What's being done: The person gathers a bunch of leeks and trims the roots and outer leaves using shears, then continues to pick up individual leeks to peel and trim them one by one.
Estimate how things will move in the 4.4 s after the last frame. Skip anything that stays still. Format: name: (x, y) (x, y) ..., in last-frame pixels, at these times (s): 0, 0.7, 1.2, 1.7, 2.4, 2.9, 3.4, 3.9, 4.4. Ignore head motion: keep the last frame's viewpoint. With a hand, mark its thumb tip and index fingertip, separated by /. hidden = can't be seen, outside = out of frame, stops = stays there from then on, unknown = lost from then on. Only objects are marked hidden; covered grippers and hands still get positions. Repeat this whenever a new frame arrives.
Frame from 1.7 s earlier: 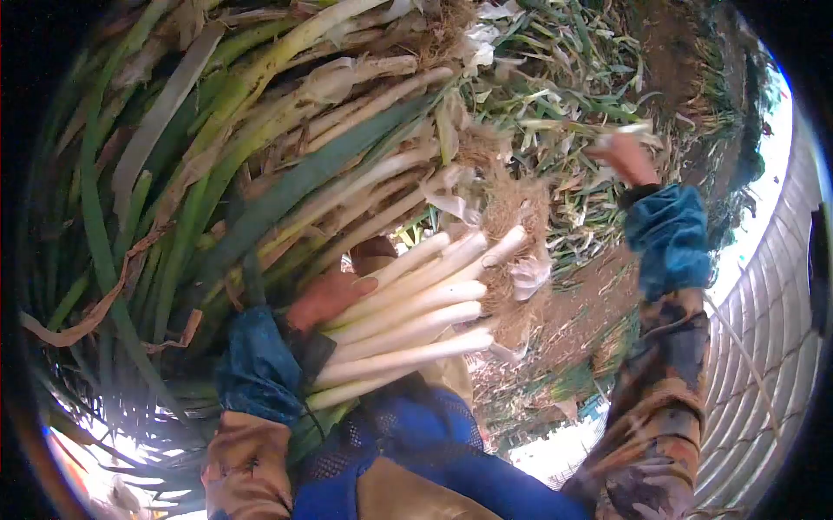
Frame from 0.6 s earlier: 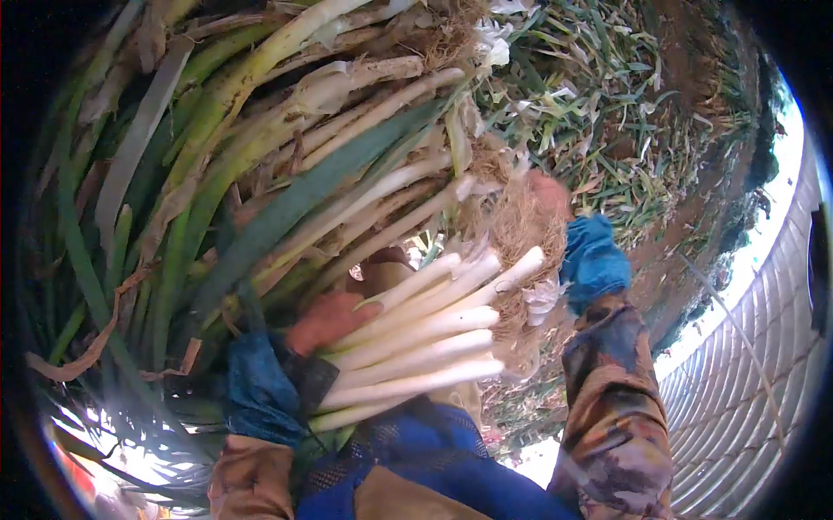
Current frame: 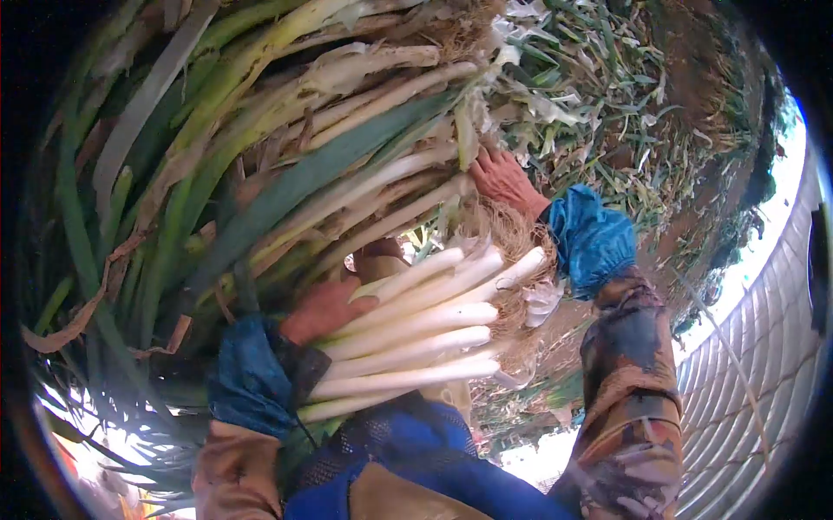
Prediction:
left hand: (373, 302)/(357, 296) (373, 293)/(359, 266) (374, 289)/(359, 277) (371, 285)/(361, 270) (369, 284)/(368, 275) (371, 283)/(363, 272) (375, 292)/(359, 280) (376, 291)/(355, 278) (381, 318)/(356, 304)
right hand: (476, 179)/(466, 156) (505, 267)/(494, 241) (627, 213)/(629, 202) (619, 249)/(616, 236) (653, 267)/(652, 261) (664, 250)/(664, 245) (638, 254)/(635, 260) (540, 304)/(547, 300) (531, 239)/(514, 224)

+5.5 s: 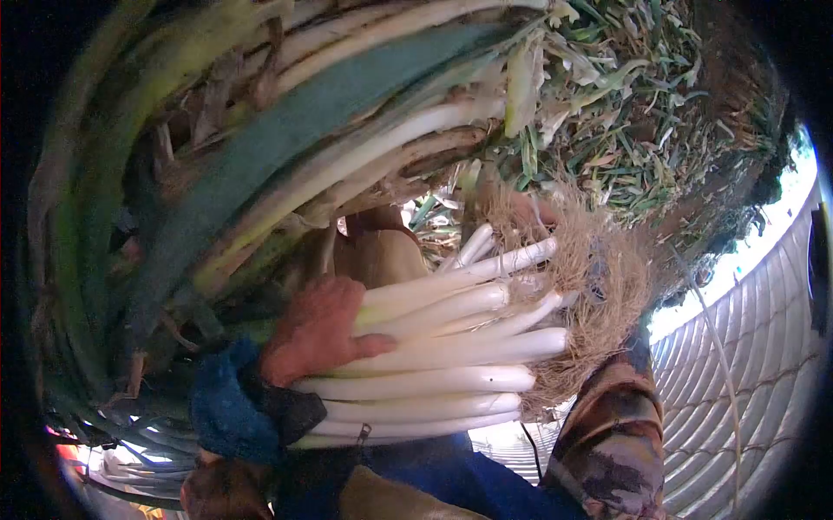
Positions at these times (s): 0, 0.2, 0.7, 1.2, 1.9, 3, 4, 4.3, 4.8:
bunch of peeled leeks: (397, 357) (396, 357) (386, 347) (387, 330) (407, 366) (330, 314) (373, 243) (371, 233) (340, 225)
left hand: (389, 344)/(350, 307) (390, 347)/(352, 308) (389, 344)/(352, 310) (389, 332)/(351, 302) (364, 504)/(348, 390) (344, 495)/(319, 423) (376, 374)/(395, 372) (381, 365)/(400, 360) (403, 361)/(420, 352)
right hand: (564, 215)/(567, 200) (563, 205)/(565, 195) (703, 150)/(709, 157) (686, 91)/(689, 75) (333, 374)/(354, 341) (264, 339)/(290, 321) unknown

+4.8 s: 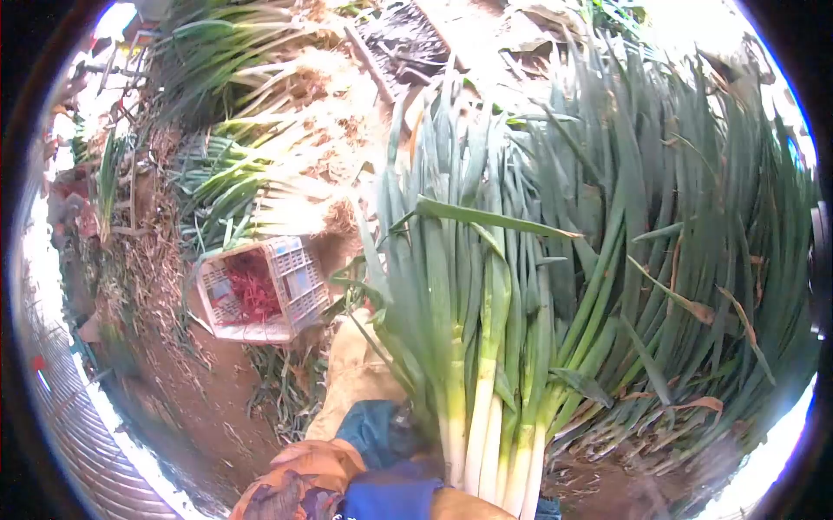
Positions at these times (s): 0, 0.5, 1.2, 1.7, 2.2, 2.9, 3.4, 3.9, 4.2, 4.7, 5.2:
bunch of peeled leeks: (482, 351) (488, 351) (418, 358) (279, 332) (249, 375) (206, 239) (236, 175) stops
metal air gun with hose: hidden hidden hidden hidden (395, 63) (395, 63) (395, 63) (395, 63) (404, 60) (398, 47) (332, 84)
left hand: (379, 395)/(379, 404) (329, 410)/(336, 417) (278, 430)/(293, 435) (216, 396)/(234, 402) (181, 334)/(202, 338) (156, 251)/(172, 241) (217, 260)/(228, 252) (226, 222)/(236, 221) (238, 218)/(248, 218) (270, 248)/(280, 251) (267, 224)/(278, 228)

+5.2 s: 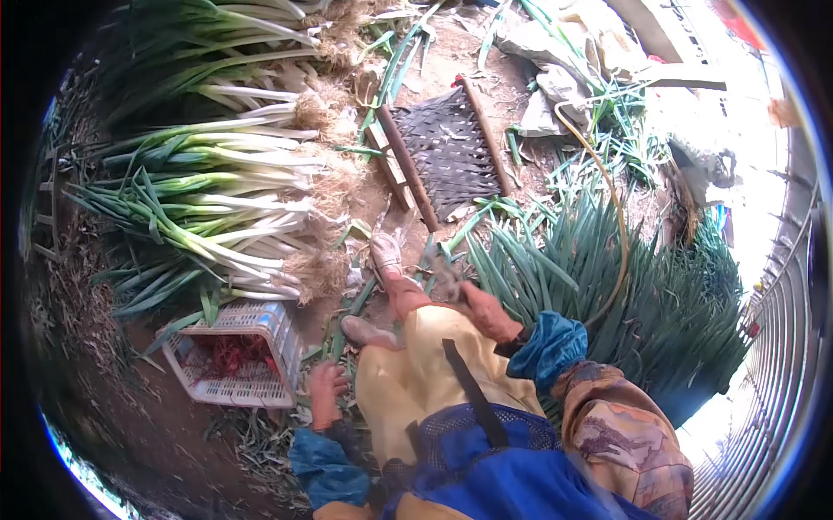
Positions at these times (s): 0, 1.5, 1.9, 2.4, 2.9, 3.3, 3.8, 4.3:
metal air gun with hose: (445, 279) outside (513, 519) (551, 470) (523, 502) (516, 490) (519, 482) (542, 468)
left hand: (330, 369)/(333, 363) outside (510, 515)/(508, 513) (554, 466)/(545, 460) (543, 496)/(536, 488) (520, 504)/(512, 502) (528, 489)/(518, 481) (565, 430)/(563, 426)
right hand: (459, 307)/(458, 292) outside (522, 512)/(509, 498) (558, 472)/(545, 464) (524, 493)/(528, 489) (520, 483)/(523, 477) (520, 479)/(515, 474) (552, 463)/(539, 459)

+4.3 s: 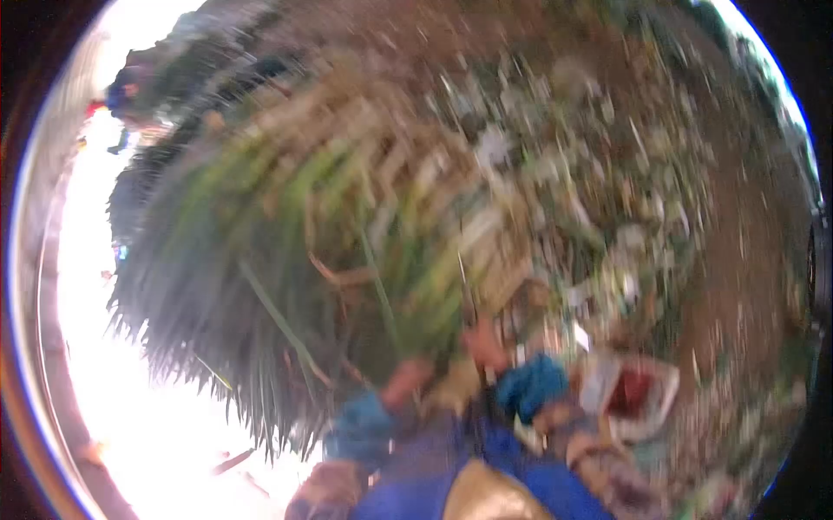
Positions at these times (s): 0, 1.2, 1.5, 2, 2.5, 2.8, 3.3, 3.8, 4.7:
metal air gun with hose: (470, 309) (471, 310) (477, 307) (448, 348) (426, 360) (438, 331) (441, 334) (447, 314) (470, 273)
single leek: hidden (440, 259) (444, 287) (407, 333) (404, 334) (401, 331) (407, 329) (400, 332) (472, 302)
left hand: (429, 375)/(428, 372) (441, 283)/(433, 270) (438, 309)/(434, 289) (403, 362)/(400, 337) (402, 360)/(396, 333) (400, 359)/(392, 332) (405, 357)/(398, 331) (404, 362)/(392, 333) (412, 248)/(405, 231)
right hand: (459, 351)/(469, 328) (474, 337)/(484, 324) (477, 341)/(490, 327) (455, 375)/(466, 359) (437, 395)/(450, 376) (436, 366)/(451, 349) (445, 368)/(458, 351) (455, 340)/(466, 327) (477, 309)/(485, 289)

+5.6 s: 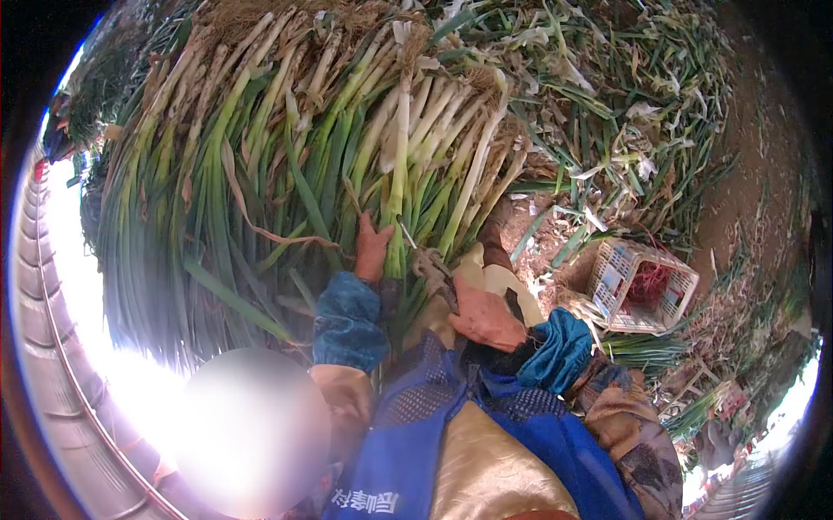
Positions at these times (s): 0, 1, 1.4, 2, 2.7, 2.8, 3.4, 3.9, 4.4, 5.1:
metal air gun with hose: (431, 269) (432, 266) (421, 275) (407, 238) (417, 214) (427, 210) (332, 224) (429, 224) (442, 234) (424, 264)
single leek: (396, 201) (380, 184) (374, 247) (369, 278) (406, 238) (410, 229) (408, 206) hidden hidden hidden
single leek: hidden hidden hidden hidden hidden hidden (328, 163) (381, 196) (398, 166) (375, 224)
left hand: (390, 227)/(373, 208) (392, 206)/(381, 195) (392, 259)/(389, 252) (390, 280)/(389, 272) (419, 263)/(414, 252) (416, 250)/(408, 236) (326, 249)/(321, 241) (400, 250)/(394, 237) (403, 189)/(388, 182) (389, 240)/(377, 231)
right hand: (451, 299)/(458, 271) (447, 296)/(463, 271) (441, 307)/(449, 282) (426, 271)/(435, 248) (435, 251)/(444, 228) (439, 248)/(449, 224) (367, 267)/(371, 233) (443, 264)/(456, 238) (452, 280)/(464, 251) (448, 310)/(457, 276)

